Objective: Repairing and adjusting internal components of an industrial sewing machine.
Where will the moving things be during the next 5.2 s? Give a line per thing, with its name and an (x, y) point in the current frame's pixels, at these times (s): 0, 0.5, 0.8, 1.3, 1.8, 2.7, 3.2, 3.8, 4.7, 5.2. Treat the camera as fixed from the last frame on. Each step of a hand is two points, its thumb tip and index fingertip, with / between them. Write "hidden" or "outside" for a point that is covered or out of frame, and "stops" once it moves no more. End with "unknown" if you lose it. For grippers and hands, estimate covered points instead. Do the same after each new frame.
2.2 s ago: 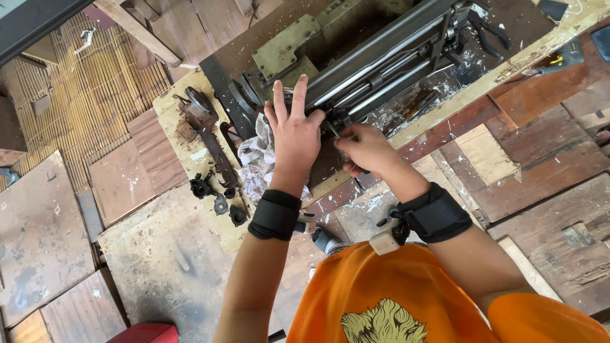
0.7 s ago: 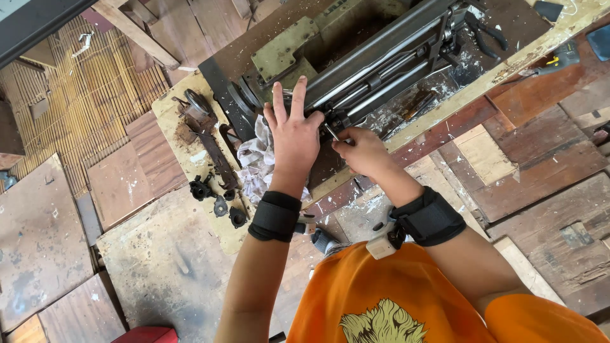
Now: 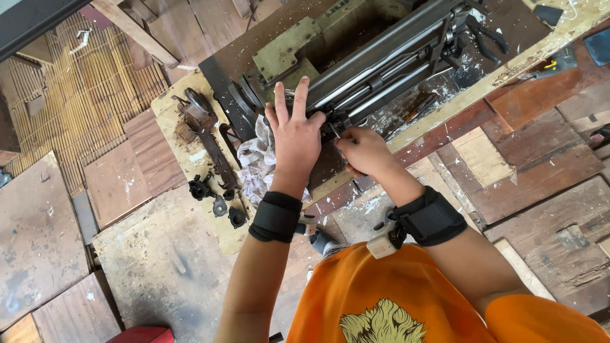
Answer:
black-handled screwdriver: (343, 141) (343, 148) (343, 148) (342, 149) (344, 148) (344, 148) (344, 149) (344, 148) (344, 145) (359, 138)

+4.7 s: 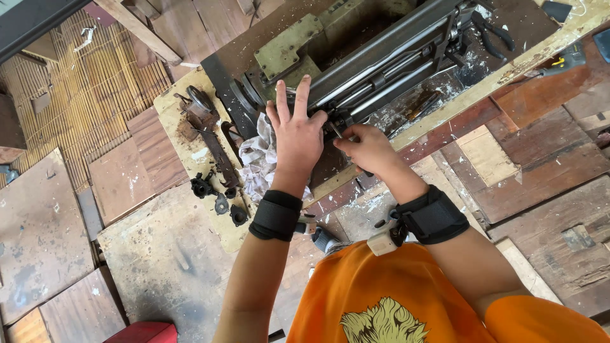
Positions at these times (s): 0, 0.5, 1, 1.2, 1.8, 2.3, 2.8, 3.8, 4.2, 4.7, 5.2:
black-handled screwdriver: (345, 143) (360, 135) (349, 126) (346, 126) (347, 130) (348, 124) (348, 131) (347, 129) (348, 128) (346, 125) (363, 141)
left hand: (318, 122)/(321, 122) (321, 119)/(321, 122) (320, 121)/(322, 123) (322, 121)/(323, 122) (323, 122)/(323, 124) (322, 124)/(321, 126) (322, 124)/(321, 126) (321, 124)/(319, 125) (322, 124)/(319, 128) (322, 123)/(320, 129) (332, 148)/(331, 145)
right hand: (335, 142)/(341, 143) (344, 135)/(343, 140) (335, 124)/(338, 117) (333, 123)/(335, 115) (333, 124)/(332, 126) (332, 123)/(331, 127) (333, 123)/(331, 130) (331, 124)/(333, 130) (332, 122)/(332, 130) (331, 123)/(332, 129) (343, 146)/(344, 140)

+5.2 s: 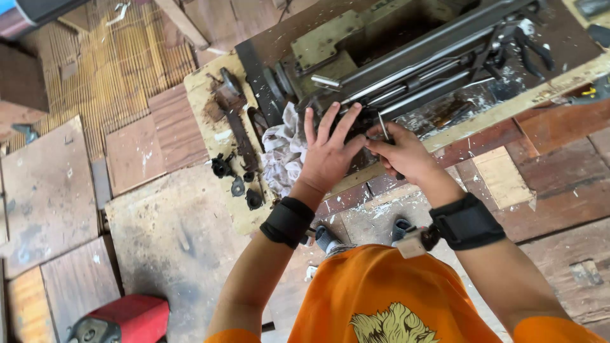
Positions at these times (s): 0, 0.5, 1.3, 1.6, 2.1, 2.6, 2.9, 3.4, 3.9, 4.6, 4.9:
black-handled screwdriver: (389, 141) (354, 174) (320, 163) (331, 163) (329, 169) (327, 168) (323, 169) (357, 185) (389, 160) (352, 148) (361, 141)
stained white rag: (284, 152) (284, 152) (284, 152) (284, 152) (284, 152) (284, 152) (284, 152) (300, 153) (304, 160) (293, 156) (306, 148)
small metal machine part: hidden (322, 187) (233, 198) (216, 153) hidden hidden hidden (225, 132) stops
left hand: (358, 143)/(358, 141) (312, 196)/(316, 189) (235, 187)/(237, 189) (219, 151)/(221, 149) (235, 139)/(233, 137) (238, 140)/(235, 140) (234, 127)/(227, 130) (291, 151)/(288, 146) (297, 155)/(283, 145) (321, 129)/(312, 142) (301, 166)/(286, 156)
right hand: (368, 143)/(369, 138) (328, 188)/(329, 184) (290, 172)/(291, 171) (304, 169)/(303, 169) (307, 170)/(306, 171) (306, 172)/(307, 171) (301, 174)/(302, 173) (341, 191)/(346, 185) (389, 168)/(390, 158) (370, 158)/(358, 147) (436, 138)/(422, 124)

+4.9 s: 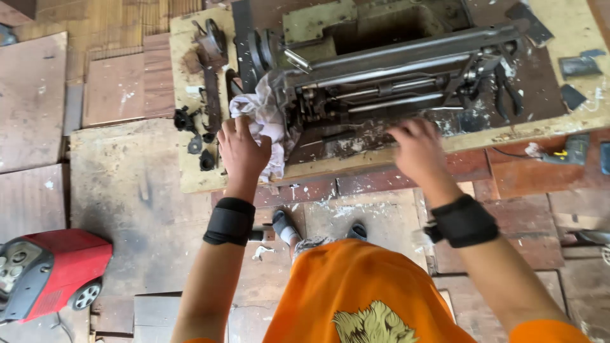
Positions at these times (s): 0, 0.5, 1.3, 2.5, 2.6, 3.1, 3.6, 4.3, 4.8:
long wooden-handled screwdriver: (386, 131) (395, 149) (365, 175) (340, 126) (336, 125) (336, 132) (337, 120) (337, 126) (338, 126)
stained white rag: (265, 119) (265, 121) (259, 133) (267, 125) (264, 122) (265, 120) (265, 116) stops
left hand: (262, 138)/(250, 124) (258, 138)/(246, 132) (298, 144)/(295, 141) (303, 137)/(283, 128) (304, 131)/(281, 114) (298, 121)/(292, 109) stops
right hand: (398, 148)/(389, 131) (400, 157)/(396, 149) (373, 184)/(363, 171) (337, 147)/(333, 133) (333, 146)/(330, 130) (332, 157)/(329, 138) (333, 142)/(331, 125) (336, 156)/(330, 133) (334, 150)/(329, 133)

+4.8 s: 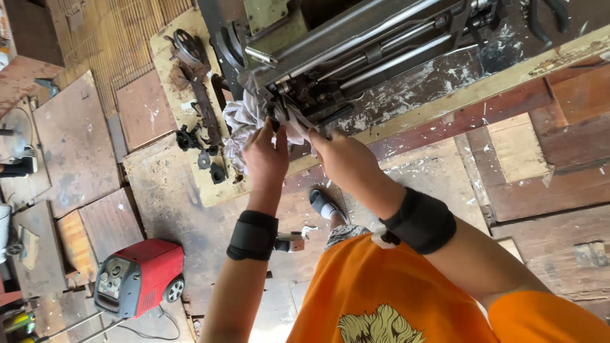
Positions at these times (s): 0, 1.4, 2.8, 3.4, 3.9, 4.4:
long wooden-handled screwdriver: (313, 131) (360, 165) (324, 136) (384, 119) (394, 145) (374, 132)
stained white rag: (250, 122) (258, 143) (254, 145) (245, 143) (263, 146) (263, 144)
left hand: (279, 129)/(269, 118) (268, 177)/(268, 169) (235, 162)/(233, 164) (236, 152)/(237, 160) (324, 112)/(315, 103) (334, 124)/(304, 97)
right hand: (322, 150)/(312, 132) (359, 170)/(349, 152) (333, 144)/(320, 123) (389, 125)/(390, 106) (388, 160)/(410, 153) (384, 149)/(373, 129)

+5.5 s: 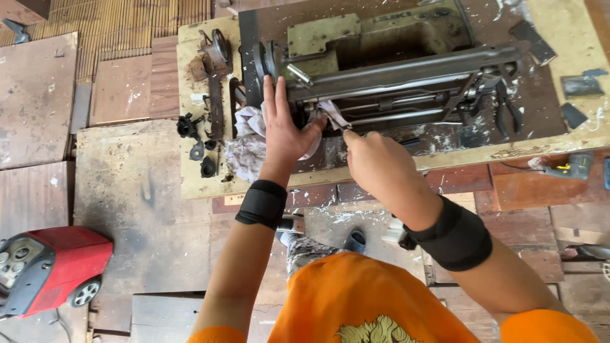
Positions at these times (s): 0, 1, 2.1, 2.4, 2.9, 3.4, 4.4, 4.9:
long wooden-handled screwdriver: (347, 132) (355, 128) (342, 139) (335, 121) (326, 120) (327, 124) (333, 126) (336, 133)
right hand: (355, 150)/(350, 137) (361, 144)/(358, 139) (346, 159)/(344, 136) (335, 135)/(336, 119) (324, 139)/(327, 124) (326, 140)/(329, 124) (335, 150)/(336, 127) (338, 155)/(341, 134)

